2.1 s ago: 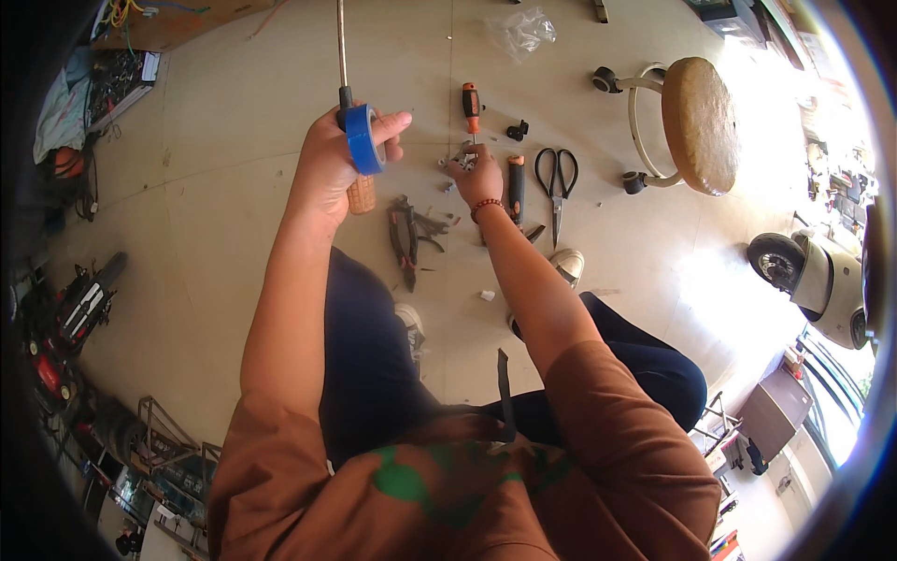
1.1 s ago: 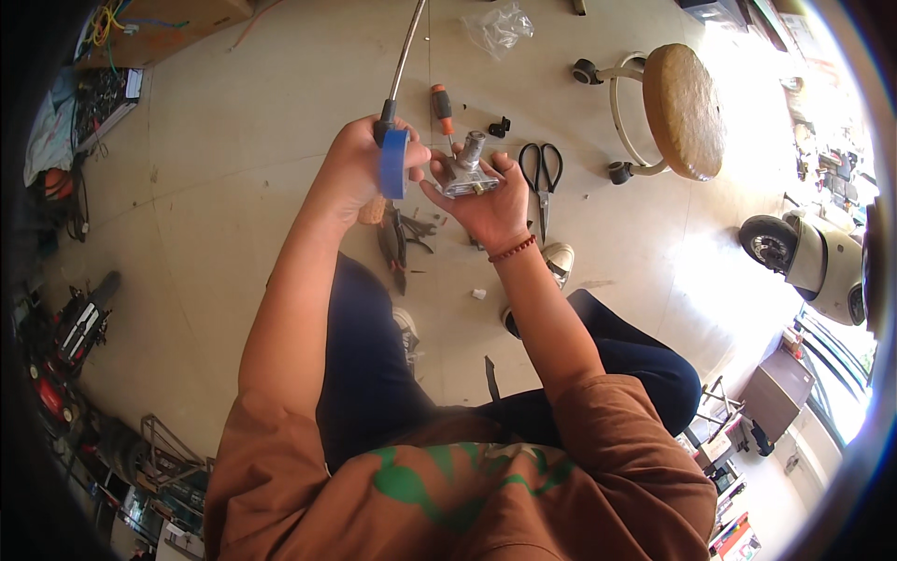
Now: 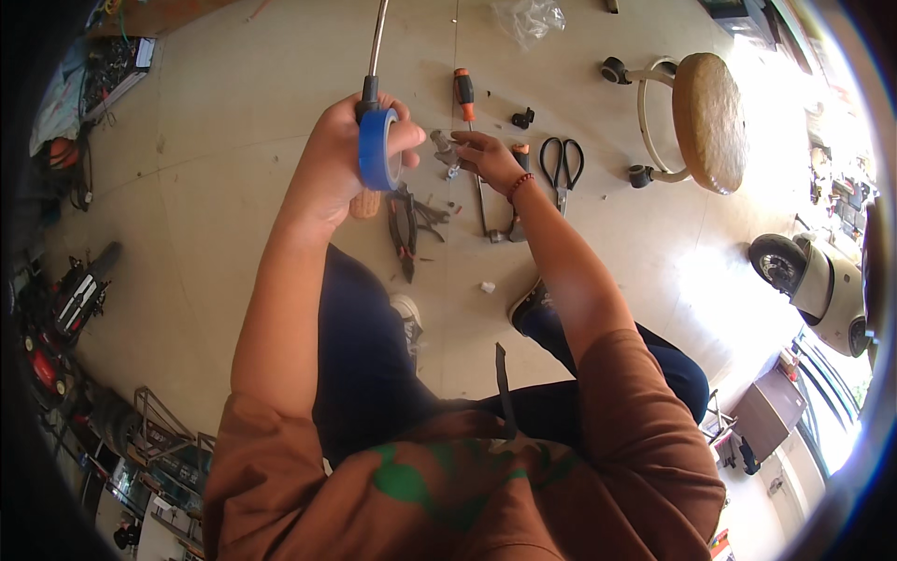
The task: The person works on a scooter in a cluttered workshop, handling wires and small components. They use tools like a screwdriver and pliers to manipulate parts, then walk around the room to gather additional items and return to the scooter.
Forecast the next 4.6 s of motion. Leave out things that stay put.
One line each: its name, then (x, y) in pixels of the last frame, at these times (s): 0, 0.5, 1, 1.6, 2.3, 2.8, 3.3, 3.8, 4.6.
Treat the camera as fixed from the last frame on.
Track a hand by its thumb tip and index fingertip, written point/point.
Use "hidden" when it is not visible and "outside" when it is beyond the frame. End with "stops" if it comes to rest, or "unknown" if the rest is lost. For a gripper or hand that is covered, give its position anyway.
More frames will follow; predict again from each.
blue tape roll: (378, 149) (368, 140) (379, 153) (381, 154) (375, 153) (377, 161) (405, 171) (397, 148) (386, 137)
long screwdriver with tan handle: (370, 91) (355, 90) (362, 104) (343, 107) (338, 116) (343, 122) (380, 128) (358, 99) (336, 105)
large black and red pliers: (404, 236) (404, 236) (430, 180) (367, 183) (349, 206) (351, 210) (372, 196) (381, 192) (374, 194)
bunch of steel wrenches: (432, 215) (432, 215) (432, 215) (432, 215) (417, 199) (413, 208) (442, 99) (384, 89) (357, 79)
left hand: (423, 130)/(406, 125) (418, 119)/(395, 114) (411, 145)/(383, 143) (384, 140)/(365, 139) (369, 138)/(376, 131) (376, 149)/(383, 139) (396, 154)/(404, 141) (396, 134)/(395, 135) (385, 123)/(384, 136)
right hand: (458, 147)/(455, 137) (417, 227)/(432, 221) (435, 175)/(430, 183) (433, 152)/(428, 155) (435, 208)/(437, 203) (425, 213)/(427, 207) (425, 122)/(423, 120) (435, 87)/(428, 85) (481, 196)/(493, 192)

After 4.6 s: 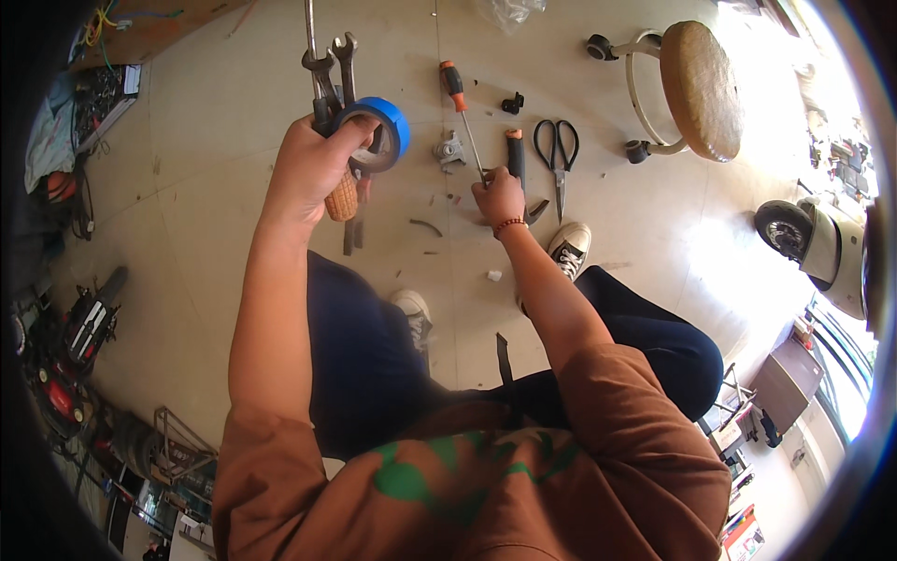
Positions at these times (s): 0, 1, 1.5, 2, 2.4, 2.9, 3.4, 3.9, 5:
blue tape roll: (373, 133) (382, 150) (386, 143) (429, 114) (444, 117) (481, 153) (656, 555) hidden (814, 461)
long screwdriver with tan handle: (320, 107) (332, 119) (333, 114) (378, 82) (392, 81) (414, 121) outside hidden (820, 453)
large black and red pliers: (359, 187) (372, 189) (380, 197) (422, 177) (430, 179) (504, 227) outside hidden (799, 489)
bunch of steel wrenches: (334, 77) (355, 87) (370, 80) (423, 33) (434, 25) (456, 55) hidden hidden hidden
orange and black screwdriver: (461, 111) (556, 147) (582, 128) (593, 127) (577, 64) outside (726, 404) (620, 550) (696, 486)
claw hammer: (516, 168) (534, 172) (557, 143) (558, 177) (565, 104) (689, 46) (706, 434) (583, 557) hidden
black-handled scissors: (558, 165) (558, 165) (550, 151) (567, 171) (581, 117) hidden (765, 535) outside hidden
left hand: (370, 120)/(371, 132) (381, 133)/(374, 151) (389, 126)/(376, 151) (430, 99)/(422, 121) (442, 99)/(435, 116) (475, 133)/(471, 158) (668, 552)/(645, 558) unknown
right hand: (479, 185)/(490, 180) (524, 171)/(541, 164) (546, 144)/(566, 146) (561, 146)/(559, 151) (548, 90)/(545, 95) (660, 52)/(666, 70) (701, 438)/(699, 439) (600, 556)/(576, 552) (691, 481)/(675, 489)

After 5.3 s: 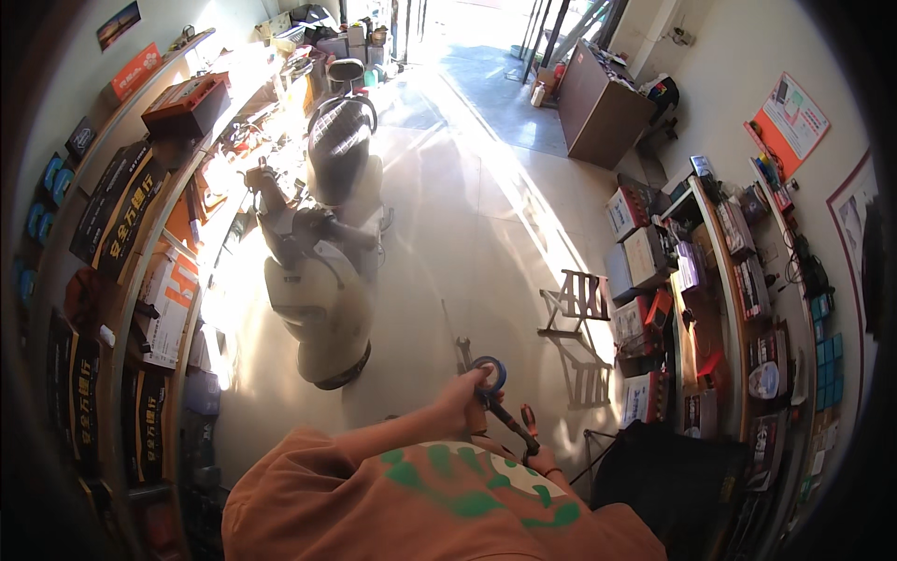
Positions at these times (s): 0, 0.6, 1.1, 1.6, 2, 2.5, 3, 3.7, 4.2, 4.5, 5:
blue tape roll: (486, 374) (527, 152) (495, 90) (475, 67) (451, 47) (419, 38) (391, 37) (389, 70) (387, 90) (396, 102) (393, 113)
long screwdriver with tan handle: (464, 372) (507, 158) (481, 98) (464, 75) (440, 55) (413, 48) (384, 47) (385, 78) (385, 98) (394, 111) (395, 120)
large black and red pliers: (506, 421) (545, 179) (518, 99) (497, 70) (468, 46) (434, 35) hidden hidden hidden hidden (397, 109)
bunch of steel wrenches: (465, 355) (508, 158) (479, 93) (461, 73) (439, 53) (410, 46) (398, 63) (387, 82) (385, 102) (394, 115) hidden
orange and black screwdriver: (533, 429) (563, 270) (563, 179) (518, 105) (510, 83) (439, 46) (400, 51) (393, 89) (386, 98) stops
claw hammer: hidden hidden hidden (524, 96) (512, 73) (445, 34) (406, 36) (394, 76) (383, 86) stops
black-handled scissors: hidden hidden hidden (535, 100) (516, 75) (450, 35) hidden hidden (386, 87) stops
left hand: (487, 367)/(490, 378) (528, 161)/(533, 172) (493, 93)/(494, 99) (473, 72)/(475, 75) (449, 51)/(452, 54) (415, 42)/(418, 45) (390, 44)/(392, 47) (393, 77)/(395, 79) (390, 97)/(392, 98) (398, 110)/(400, 114) (396, 121)/(398, 123)
right hand: (522, 448)/(530, 457) (556, 274)/(563, 282) (562, 190)/(569, 198) (526, 115)/(530, 118) (513, 89)/(518, 93) (452, 52)/(450, 52) (417, 51)/(413, 51) (399, 88)/(399, 89) (391, 96)/(388, 98) (369, 100)/(369, 99) (380, 100)/(377, 99)

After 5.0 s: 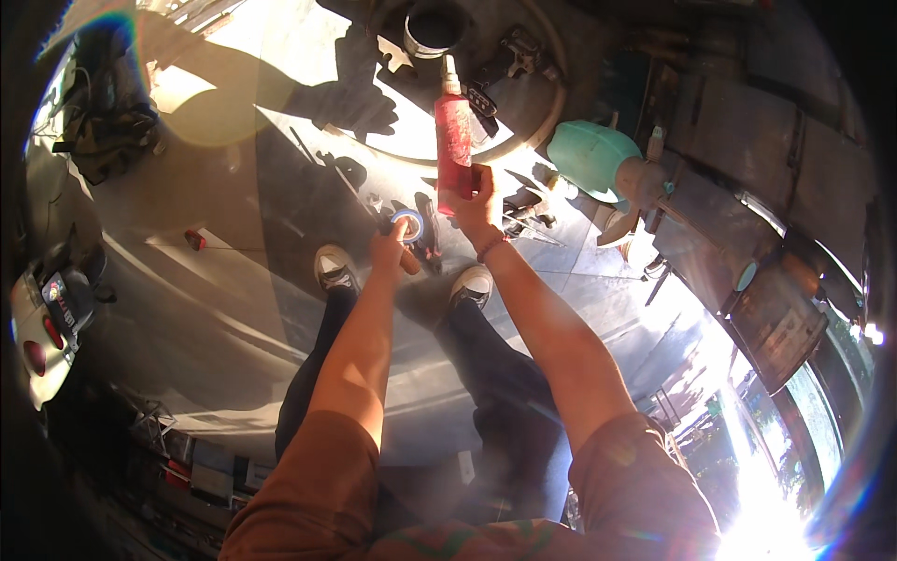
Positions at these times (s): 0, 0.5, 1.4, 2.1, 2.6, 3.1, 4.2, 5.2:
blue tape roll: (406, 224) (409, 220) (434, 253) (402, 268) (427, 217) stops
long screwdriver with tan handle: (385, 227) (388, 223) (381, 245) (375, 264) (392, 206) stops
red bottle with nozzle: (453, 146) (378, 103) stops
curved cream hose: (540, 137) (540, 137) (530, 135) (675, 305) (690, 322) outside hidden hidden
left hand: (397, 220)/(397, 224) (407, 214)/(411, 217) (423, 242)/(434, 251) (400, 257)/(391, 266) (412, 233)/(381, 221) (343, 372)/(334, 360) (372, 442)/(375, 427) (498, 150)/(493, 149)
right hand: (441, 193)/(462, 170) (486, 154)/(497, 164) (498, 141)/(497, 148) (631, 273)/(640, 267) (613, 364)/(640, 344) (527, 460)/(560, 435) (587, 327)/(585, 299) (540, 20)/(548, 15)

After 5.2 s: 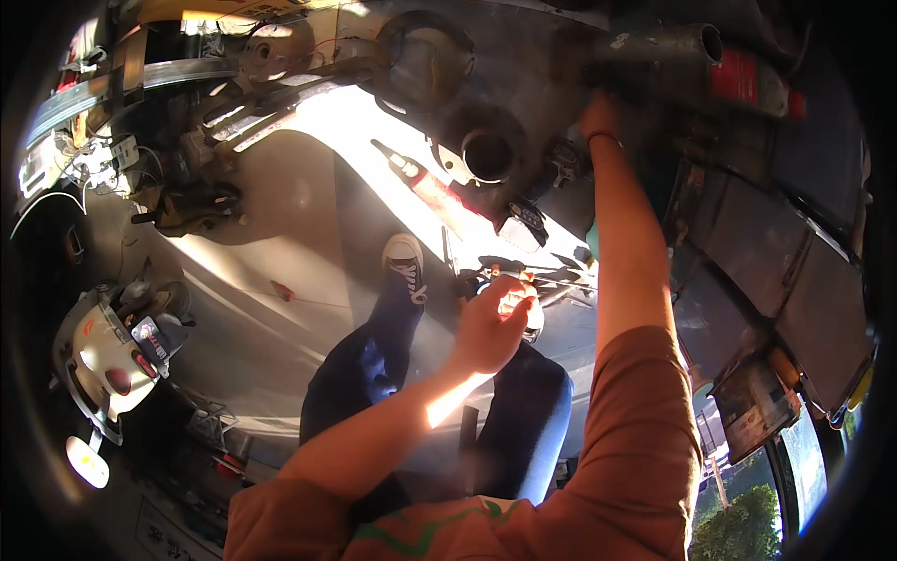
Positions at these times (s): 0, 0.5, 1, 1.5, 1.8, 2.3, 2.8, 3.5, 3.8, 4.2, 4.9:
black cordless impact driver: (547, 182) (547, 182) (547, 182) (547, 182) (544, 182) (528, 229) hidden hidden hidden hidden hidden
flanged metal pipe stub: (482, 150) (482, 150) (482, 150) (482, 150) (482, 150) (482, 150) (519, 125) (513, 15) stops
left hand: (529, 302)/(527, 295) (549, 304)/(545, 301) (538, 316)/(539, 313) (545, 295)/(547, 291) (539, 301)/(544, 299) (549, 290)/(553, 288) (530, 260)/(537, 258) (512, 250)/(503, 242) (478, 316)/(471, 311) (429, 472)/(421, 461) (265, 509)/(263, 504)
right hand: (587, 102)/(594, 93) (599, 120)/(606, 109) (527, 271)/(523, 283) (537, 210)/(551, 214) (521, 188)/(541, 203) (505, 191)/(501, 202) (534, 141)/(526, 148) (499, 89)/(493, 91) (487, 296)/(484, 289) (493, 359)/(490, 353) (471, 476)/(473, 468)

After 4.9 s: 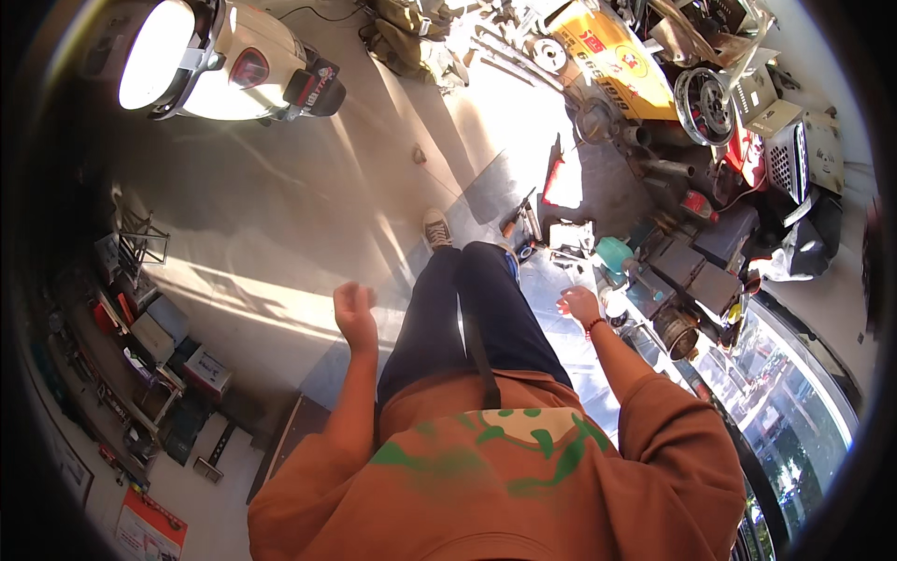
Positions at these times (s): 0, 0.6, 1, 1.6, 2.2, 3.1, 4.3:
yellow-olive canvas tool bag: (411, 50) (411, 50) (411, 50) (411, 50) (403, 42) (449, 121) (531, 158)
left hand: (366, 289)/(362, 285) (353, 286)/(348, 276) (369, 226)/(362, 219) (371, 170)/(368, 167) (380, 85)/(375, 88) (421, 124)/(439, 106) (521, 146)/(543, 145)
right hand: (564, 295)/(560, 295) (517, 293)/(513, 292) (504, 225)/(500, 224) (423, 78)/(429, 59) (412, 84)/(414, 83) (426, 185)/(429, 179) (500, 191)/(504, 193)

